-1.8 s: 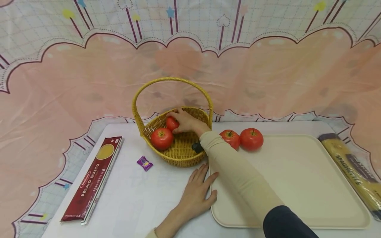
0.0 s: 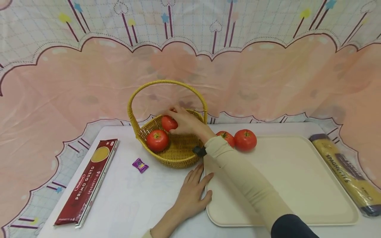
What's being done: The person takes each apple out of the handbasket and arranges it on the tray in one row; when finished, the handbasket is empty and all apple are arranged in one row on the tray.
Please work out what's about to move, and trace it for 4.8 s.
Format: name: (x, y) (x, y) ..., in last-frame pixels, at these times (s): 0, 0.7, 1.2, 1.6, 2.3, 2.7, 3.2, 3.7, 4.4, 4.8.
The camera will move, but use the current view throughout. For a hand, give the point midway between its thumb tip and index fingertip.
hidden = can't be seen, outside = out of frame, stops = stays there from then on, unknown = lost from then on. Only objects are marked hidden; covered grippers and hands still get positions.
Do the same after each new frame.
red tomato-like apple: (171, 122) (173, 124) (177, 125) (179, 128) (183, 132) (189, 132) (194, 134) (202, 135) (215, 134) (223, 134)
right hand: (162, 122) (165, 124) (169, 127) (171, 129) (175, 134) (180, 135) (185, 137) (194, 137) (206, 135) (212, 134)

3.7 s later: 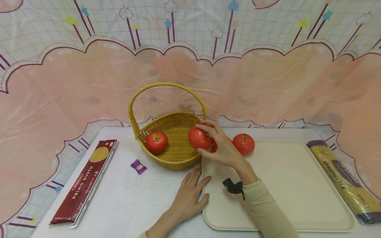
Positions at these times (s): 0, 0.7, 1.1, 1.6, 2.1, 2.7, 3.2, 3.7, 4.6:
red tomato-like apple: (201, 137) (215, 136) (222, 137) (226, 137) (234, 135) (242, 134) (246, 133) (251, 132) (262, 132)
right hand: (193, 139) (205, 137) (211, 137) (215, 135) (222, 132) (231, 130) (236, 129) (241, 128) (253, 126)

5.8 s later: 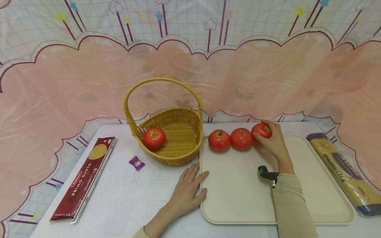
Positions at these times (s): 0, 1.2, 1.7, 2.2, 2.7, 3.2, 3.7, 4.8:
right hand: (254, 126) (254, 130) (252, 127) (247, 124) (242, 124) (235, 126) (230, 127) (210, 132)

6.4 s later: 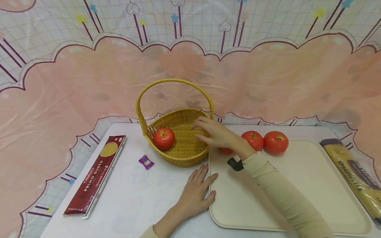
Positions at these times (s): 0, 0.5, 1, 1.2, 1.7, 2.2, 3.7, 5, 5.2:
red tomato-like apple: (164, 139) (164, 139) (164, 139) (164, 139) (164, 139) (164, 139) (163, 138) (169, 131) (170, 131)
right hand: (189, 133) (183, 134) (175, 134) (171, 135) (165, 136) (162, 132) (156, 140) (161, 133) (161, 134)

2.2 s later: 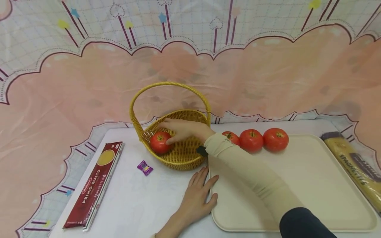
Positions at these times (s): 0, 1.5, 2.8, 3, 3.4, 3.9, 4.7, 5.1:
red tomato-like apple: (161, 143) (159, 142) (165, 135) (166, 135) (168, 136) (172, 137) (182, 140) (188, 139)
right hand: (158, 136) (152, 144) (156, 138) (157, 138) (159, 138) (162, 140) (171, 141) (177, 140)

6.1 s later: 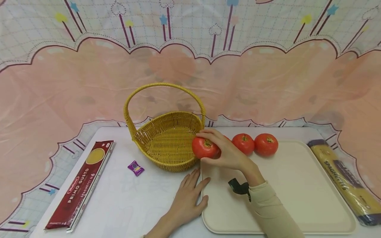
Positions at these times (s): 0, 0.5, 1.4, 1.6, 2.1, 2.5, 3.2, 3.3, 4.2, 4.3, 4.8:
red tomato-like apple: (205, 147) (215, 149) (239, 141) (243, 140) (250, 138) (258, 134) (266, 132) (267, 132) (280, 132) (280, 132) (287, 133)
right hand: (195, 148) (205, 151) (228, 140) (232, 139) (240, 135) (248, 131) (258, 128) (259, 128) (272, 125) (273, 125) (280, 126)

